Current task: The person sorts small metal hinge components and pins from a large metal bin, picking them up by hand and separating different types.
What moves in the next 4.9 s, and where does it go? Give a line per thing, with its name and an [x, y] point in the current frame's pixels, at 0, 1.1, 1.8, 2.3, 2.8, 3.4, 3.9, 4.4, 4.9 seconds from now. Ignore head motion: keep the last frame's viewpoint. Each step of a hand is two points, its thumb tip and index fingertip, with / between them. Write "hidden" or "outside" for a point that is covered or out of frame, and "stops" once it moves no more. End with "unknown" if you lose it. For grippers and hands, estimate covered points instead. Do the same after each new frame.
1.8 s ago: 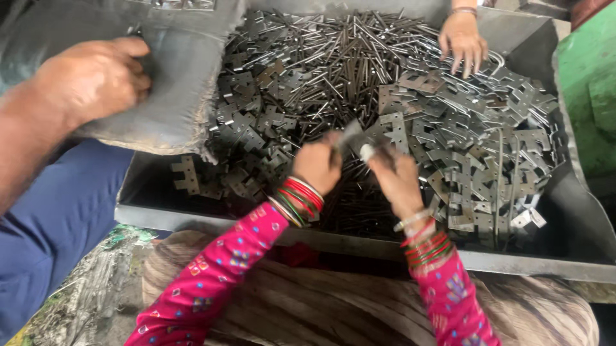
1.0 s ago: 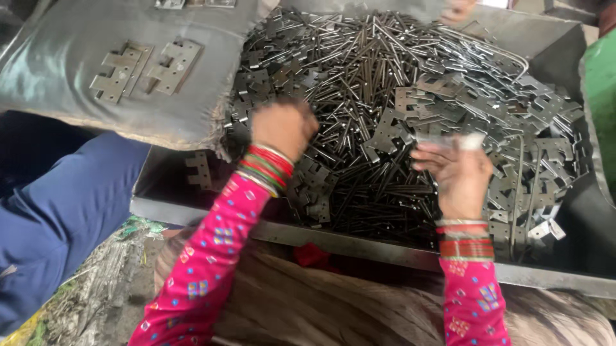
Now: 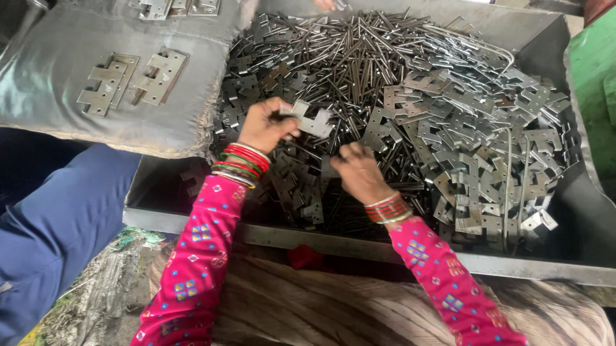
notched steel hinge leaf: [330, 166] [192, 28] [75, 90] stops
notched steel hinge leaf: [309, 118] [194, 32] [71, 89] stops
notched steel hinge leaf: hidden hidden [392, 134] [401, 178] [352, 164] [411, 180] [349, 137] [257, 109] [153, 76]
notched steel hinge leaf: hidden hidden hidden hidden hidden [308, 127] [338, 126] [248, 103] [144, 77]
left hand: [296, 121]/[294, 114] [224, 74]/[221, 46] [278, 100]/[281, 98] [318, 163]/[299, 166] [316, 172]/[305, 162] [284, 112]/[278, 96] [332, 136]/[336, 122] [194, 71]/[165, 51] [313, 165]/[305, 160]
right hand: [348, 174]/[336, 164] [376, 157]/[381, 142] [423, 127]/[425, 123] [406, 150]/[392, 158] [348, 171]/[352, 155] [423, 149]/[412, 151] [368, 154]/[359, 148] [358, 157]/[361, 146] [369, 141]/[373, 133]

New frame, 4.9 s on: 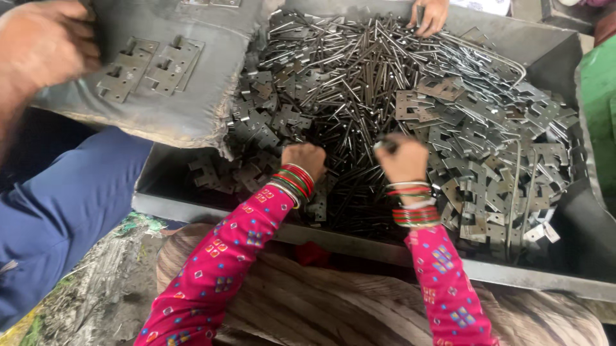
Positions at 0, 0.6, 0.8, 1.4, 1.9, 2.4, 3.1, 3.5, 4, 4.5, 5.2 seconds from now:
notched steel hinge leaf: [387, 146] [405, 139] [435, 139] [422, 135] [382, 156] [299, 122] [182, 73] [182, 73] hidden hidden hidden
notched steel hinge leaf: hidden [331, 164] [335, 131] [320, 98] [358, 134] [287, 110] [173, 73] [173, 73] hidden hidden hidden
notched steel hinge leaf: hidden hidden hidden hidden hidden hidden [470, 137] [403, 138] [424, 127] [377, 156] [182, 72]
notched steel hinge leaf: hidden hidden hidden hidden hidden hidden hidden [354, 164] [327, 96] [367, 162] [171, 70]
notched steel hinge leaf: hidden hidden hidden hidden hidden hidden [441, 182] [441, 182] [441, 182] [441, 182] [412, 179]
left hand: [324, 165]/[316, 161] [338, 154]/[337, 146] [317, 118]/[324, 105] [305, 117]/[319, 91] [350, 149]/[346, 143] [204, 62]/[197, 45] [332, 191]/[323, 184] [354, 155]/[348, 152] [312, 99]/[310, 87] [362, 166]/[364, 149] [320, 132]/[300, 141]
right hand: [381, 146]/[386, 138] [416, 144]/[411, 133] [455, 126]/[437, 130] [399, 140]/[400, 135] [390, 155]/[379, 152] [432, 155]/[440, 141] [479, 159]/[477, 144] [389, 135]/[393, 130] [414, 126]/[414, 119] [394, 160]/[375, 158] [424, 178]/[431, 172]

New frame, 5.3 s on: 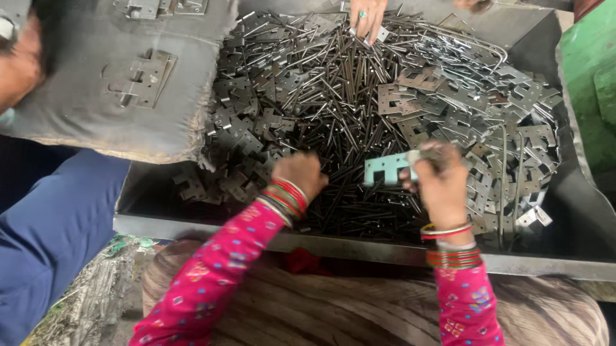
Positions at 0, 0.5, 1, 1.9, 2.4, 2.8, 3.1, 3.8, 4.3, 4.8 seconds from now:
notched steel hinge leaf: [389, 169] [398, 135] [413, 118] [120, 45] [103, 84] [103, 84] [103, 84] [103, 84] hidden hidden
notched steel hinge leaf: hidden hidden [311, 119] [118, 46] [90, 84] [90, 84] [90, 84] [90, 84] hidden hidden
notched steel hinge leaf: hidden hidden hidden hidden [420, 143] [413, 164] [313, 172] [298, 175] [322, 160] [363, 165]
notched steel hinge leaf: hidden hidden hidden hidden hidden [269, 124] [299, 138] [292, 107] [293, 117] [357, 168]
left hand: [325, 178]/[308, 171] [333, 181]/[327, 167] [290, 124]/[297, 104] [118, 78]/[103, 45] [295, 129]/[282, 130] [283, 145]/[280, 138] [291, 133]/[283, 123] [276, 103]/[285, 96] [285, 109]/[289, 111] [361, 179]/[355, 159]
right hand: [415, 159]/[422, 150] [384, 124]/[381, 122] [403, 115]/[405, 112] [395, 144]/[413, 137] [411, 147]/[417, 132] [402, 159]/[399, 152] [325, 177]/[323, 171] [302, 185]/[304, 170] [313, 169]/[317, 159] [375, 148]/[356, 154]

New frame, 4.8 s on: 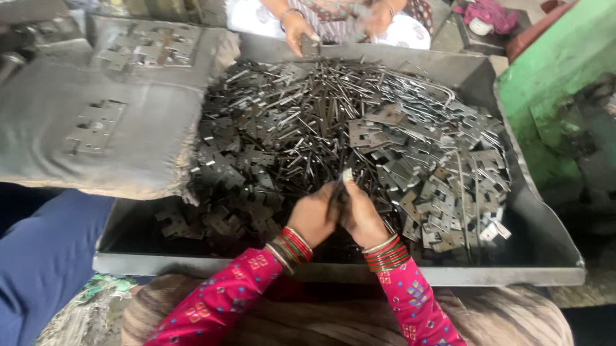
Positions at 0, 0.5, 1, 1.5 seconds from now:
notched steel hinge leaf: [341, 192] [225, 102] [149, 125] [149, 125]
notched steel hinge leaf: [335, 195] [222, 104] [137, 126] [137, 126]
notched steel hinge leaf: hidden [389, 174] [371, 189] [381, 192]
left hand: [338, 204]/[331, 186] [205, 129]/[206, 116] [265, 165]/[263, 168] [275, 190]/[267, 179]
right hand: [349, 176]/[333, 182] [388, 192]/[397, 177] [399, 179]/[399, 173] [369, 190]/[360, 185]

